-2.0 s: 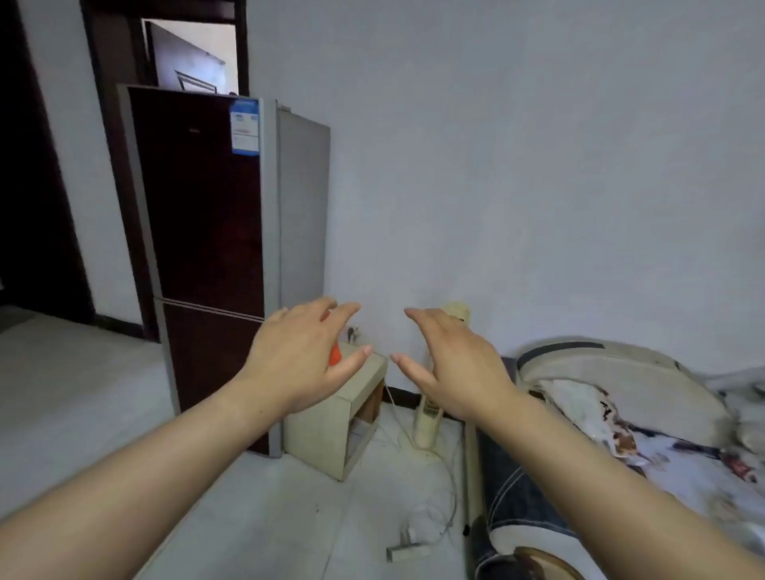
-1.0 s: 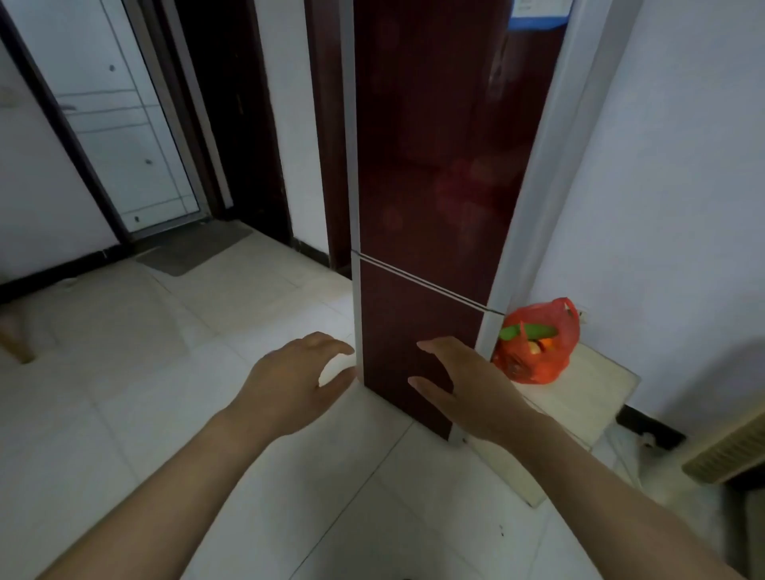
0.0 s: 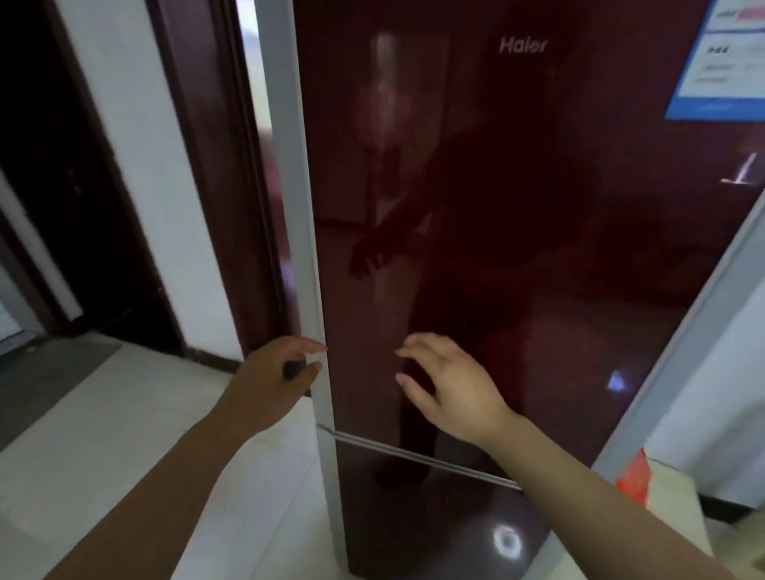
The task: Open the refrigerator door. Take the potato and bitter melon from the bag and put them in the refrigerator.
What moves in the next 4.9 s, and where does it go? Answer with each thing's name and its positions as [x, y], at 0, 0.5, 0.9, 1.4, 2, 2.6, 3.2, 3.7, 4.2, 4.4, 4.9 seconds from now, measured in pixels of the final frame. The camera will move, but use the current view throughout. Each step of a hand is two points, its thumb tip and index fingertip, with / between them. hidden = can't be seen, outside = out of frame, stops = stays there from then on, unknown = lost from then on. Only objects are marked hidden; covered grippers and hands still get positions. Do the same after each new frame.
dark red upper refrigerator door: [502, 215] [502, 215] [501, 207] [452, 229] [511, 330] [686, 445] [718, 400] [614, 498] stops
left hand: [320, 367]/[331, 352] [314, 296]/[313, 278] [317, 297]/[316, 282] [260, 417]/[247, 376] outside unknown
right hand: [399, 377]/[398, 353] [397, 326]/[417, 286] [408, 334]/[419, 288] [425, 434]/[435, 366] outside unknown

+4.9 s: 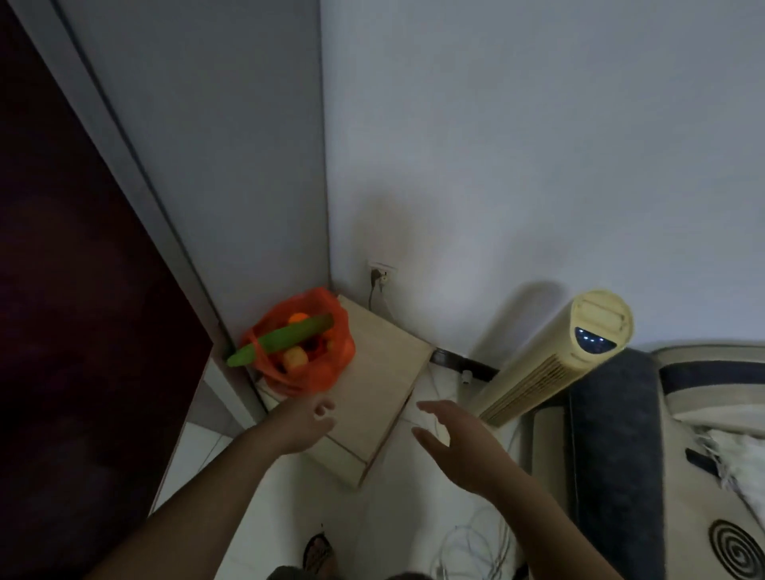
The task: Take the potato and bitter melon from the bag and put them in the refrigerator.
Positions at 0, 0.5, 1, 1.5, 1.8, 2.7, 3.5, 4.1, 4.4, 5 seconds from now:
green bitter melon: [282, 338] [282, 338] [282, 338] [286, 333] [286, 349] [286, 347] [285, 345] [298, 335] [308, 326] [326, 289]
red plastic bag: [301, 347] [301, 347] [301, 347] [305, 338] [306, 339] [309, 334] [310, 331] [313, 317] [309, 316] [314, 309]
left hand: [338, 418]/[336, 405] [281, 361]/[280, 356] [261, 339]/[246, 328] [291, 313]/[290, 310] [291, 347]/[285, 324] [295, 342]/[288, 323] [283, 344]/[277, 317] [293, 336]/[287, 315] [280, 339]/[276, 317] [276, 328]/[276, 324]
right hand: [411, 427]/[414, 395] [351, 327]/[344, 318] [310, 290]/[302, 287] [328, 304]/[325, 308] [330, 309]/[326, 307] [335, 300]/[329, 295] [320, 325]/[308, 312] [298, 333]/[286, 321] [312, 323]/[299, 309] [331, 296]/[324, 278]

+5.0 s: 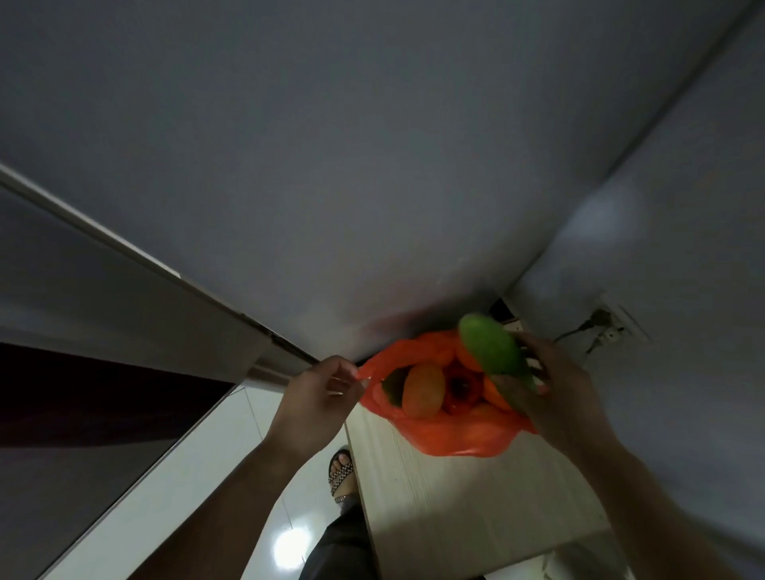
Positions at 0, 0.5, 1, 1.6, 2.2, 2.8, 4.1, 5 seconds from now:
green bitter melon: [496, 349] [562, 380] [571, 368] [565, 363] [579, 386] outside hidden hidden
yellow potato: [423, 390] [423, 390] [423, 390] [457, 385] [487, 408] outside hidden hidden
red plastic bag: [445, 395] [476, 400] [463, 395] [460, 393] [460, 393] [460, 393] hidden hidden
left hand: [365, 383]/[364, 386] [423, 402]/[452, 388] [398, 391]/[394, 354] [440, 416]/[445, 366] [469, 454]/[471, 375] [378, 565]/[319, 437] unknown
right hand: [495, 379]/[505, 337] [548, 404]/[572, 366] [551, 383]/[575, 352] [546, 384]/[574, 350] [556, 404]/[583, 368] [472, 555]/[482, 463] unknown

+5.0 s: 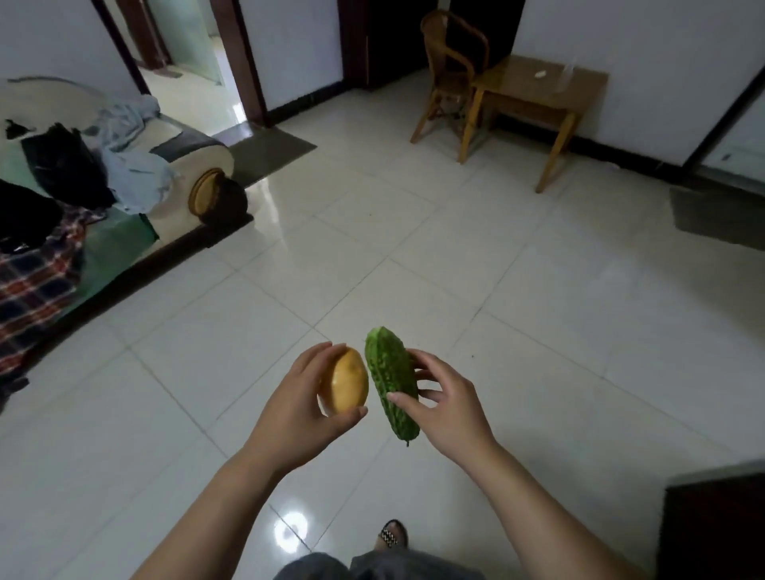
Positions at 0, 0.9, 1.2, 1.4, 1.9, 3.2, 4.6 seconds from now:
green bitter melon: [392, 383] [677, 274] outside outside outside hidden hidden
yellow potato: [344, 380] [656, 238] outside outside outside hidden hidden
left hand: [367, 412]/[347, 341] [646, 267]/[678, 229] outside outside outside unknown
right hand: [390, 395]/[399, 352] [669, 281]/[707, 268] outside outside outside unknown

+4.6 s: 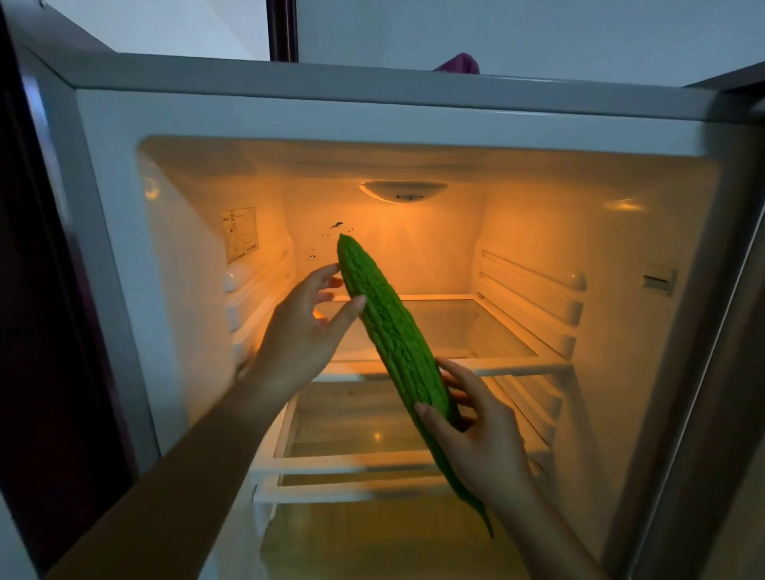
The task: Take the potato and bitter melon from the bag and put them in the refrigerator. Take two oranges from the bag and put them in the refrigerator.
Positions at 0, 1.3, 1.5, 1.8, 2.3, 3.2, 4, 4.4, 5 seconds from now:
green bitter melon: [406, 362] [386, 333] [381, 328] [377, 328] [360, 310] [344, 329] hidden hidden hidden
yellow potato: [320, 315] [314, 317] [318, 314] [318, 317] [308, 311] [282, 330] hidden hidden hidden
left hand: [360, 296]/[346, 262] [333, 314]/[317, 283] [336, 315]/[314, 284] [336, 320]/[318, 284] [317, 321]/[308, 288] [339, 471]/[352, 433] outside unknown
right hand: [419, 408]/[432, 353] [366, 328]/[365, 302] [361, 322]/[363, 296] [370, 342]/[369, 306] [355, 321]/[358, 297] [386, 457]/[390, 414] outside unknown

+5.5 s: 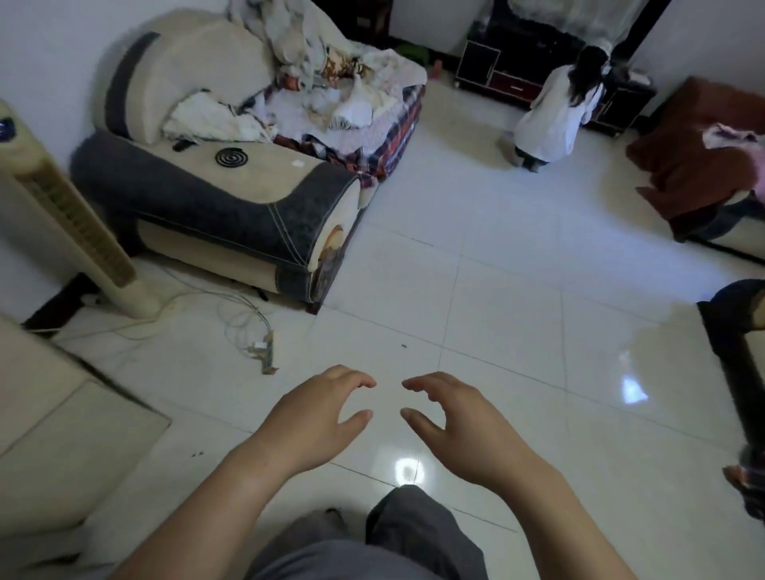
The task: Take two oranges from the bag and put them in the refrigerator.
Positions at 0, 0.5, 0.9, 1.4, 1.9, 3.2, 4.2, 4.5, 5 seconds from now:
left hand: [375, 403]/[380, 372] [174, 318]/[164, 306] [69, 271]/[46, 265] outside outside outside outside outside outside
right hand: [400, 405]/[395, 374] [239, 234]/[226, 228] [104, 224]/[84, 225] outside outside outside outside outside outside

